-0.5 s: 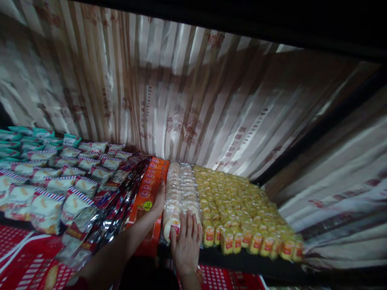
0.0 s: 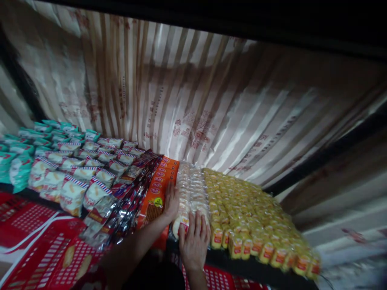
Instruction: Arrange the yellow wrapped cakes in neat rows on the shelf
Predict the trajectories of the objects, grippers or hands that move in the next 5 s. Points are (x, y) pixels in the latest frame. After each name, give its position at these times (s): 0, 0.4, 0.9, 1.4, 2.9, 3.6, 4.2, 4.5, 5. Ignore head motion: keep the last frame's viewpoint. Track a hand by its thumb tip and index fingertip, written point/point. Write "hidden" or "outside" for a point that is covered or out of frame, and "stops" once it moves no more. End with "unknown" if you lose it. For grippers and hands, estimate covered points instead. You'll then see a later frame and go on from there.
left hand: (178, 191)/(178, 186) (179, 208)/(178, 198) (182, 211)/(180, 199) (182, 233)/(181, 217) (197, 250)/(206, 242) (193, 253)/(204, 241) (218, 272)/(233, 258) (233, 269)/(244, 254) (233, 265)/(244, 255)
right hand: (182, 226)/(192, 214) (184, 227)/(192, 214) (187, 230)/(191, 214) (186, 229)/(192, 215) (233, 270)/(230, 249) (236, 267)/(233, 246) (242, 273)/(240, 252) (246, 275)/(247, 253) (250, 276)/(249, 254)

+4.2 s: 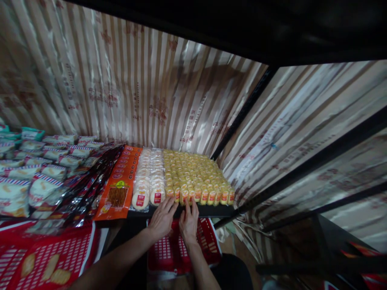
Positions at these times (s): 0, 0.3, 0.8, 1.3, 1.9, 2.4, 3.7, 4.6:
left hand: (168, 216)/(179, 204) (179, 211)/(187, 200) (180, 209)/(188, 200) (173, 216)/(180, 204) (179, 215)/(185, 202) (189, 211)/(193, 200) (189, 211)/(195, 200) (184, 214)/(191, 201)
right hand: (186, 212)/(186, 200) (189, 212)/(190, 199) (191, 212)/(192, 199) (192, 216)/(188, 201) (195, 214)/(192, 199) (205, 214)/(201, 201) (221, 207)/(219, 196) (199, 201)/(193, 191)

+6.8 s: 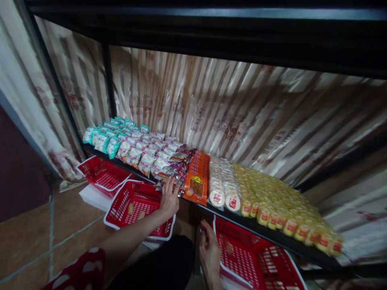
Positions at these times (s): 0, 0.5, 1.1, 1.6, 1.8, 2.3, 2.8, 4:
left hand: (175, 198)/(181, 185) (167, 220)/(171, 222) (129, 255)/(137, 258) (79, 207)/(87, 210) (68, 193)/(77, 195) (63, 194)/(74, 195) (73, 182)/(79, 184) (115, 162)/(121, 162)
right hand: (203, 232)/(201, 223) (179, 256)/(181, 245) (146, 264)/(153, 251) (122, 210)/(126, 202) (118, 192)/(121, 184) (127, 176)/(131, 169) (137, 170)/(144, 163) (135, 166)/(143, 163)

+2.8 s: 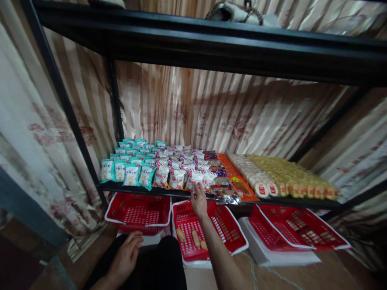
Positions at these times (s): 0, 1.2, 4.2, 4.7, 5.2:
smartphone in a light case: (107, 2) hidden outside outside (120, 125)
left hand: (136, 244)/(144, 241) (169, 194)/(175, 192) (87, 220)/(97, 211) (89, 221)/(99, 212) (102, 218)/(109, 209)
right hand: (193, 193)/(194, 184) (194, 190)/(197, 184) outside outside (114, 131)/(145, 118)

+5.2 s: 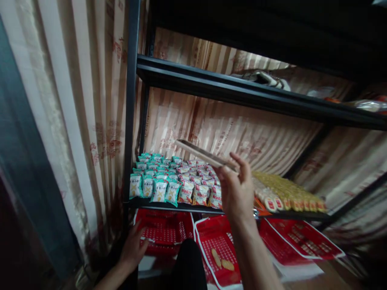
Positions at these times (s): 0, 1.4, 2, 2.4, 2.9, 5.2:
smartphone in a light case: (207, 156) (160, 215) (159, 223) (163, 226) (164, 230) (161, 233)
left hand: (145, 239)/(148, 229) (150, 215)/(167, 214) (151, 222)/(163, 219) (154, 223)/(167, 217) (153, 227)/(168, 225) (148, 227)/(170, 226)
right hand: (224, 166)/(232, 154) (171, 241)/(183, 219) (176, 233)/(175, 219) (180, 236)/(178, 221) (182, 237)/(178, 227) unknown

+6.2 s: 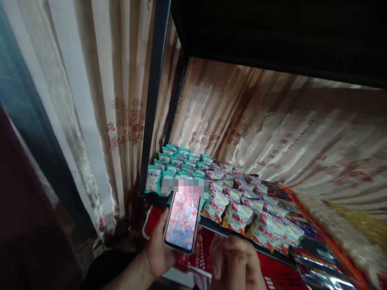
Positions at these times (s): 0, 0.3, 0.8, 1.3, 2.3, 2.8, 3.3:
smartphone in a light case: (183, 218) (183, 206) (183, 204) (182, 206) (186, 205) (182, 203) (184, 205)
left hand: (171, 209)/(193, 214) (175, 199)/(190, 202) (175, 200)/(187, 200) (172, 201)/(186, 203) (177, 200)/(190, 202) (173, 198)/(185, 200) (176, 201)/(187, 201)
right hand: (236, 241)/(220, 243) (217, 221)/(216, 207) (199, 227)/(196, 210) (198, 227)/(195, 209) (201, 228)/(196, 210) (199, 224)/(193, 208) (205, 217)/(203, 204)

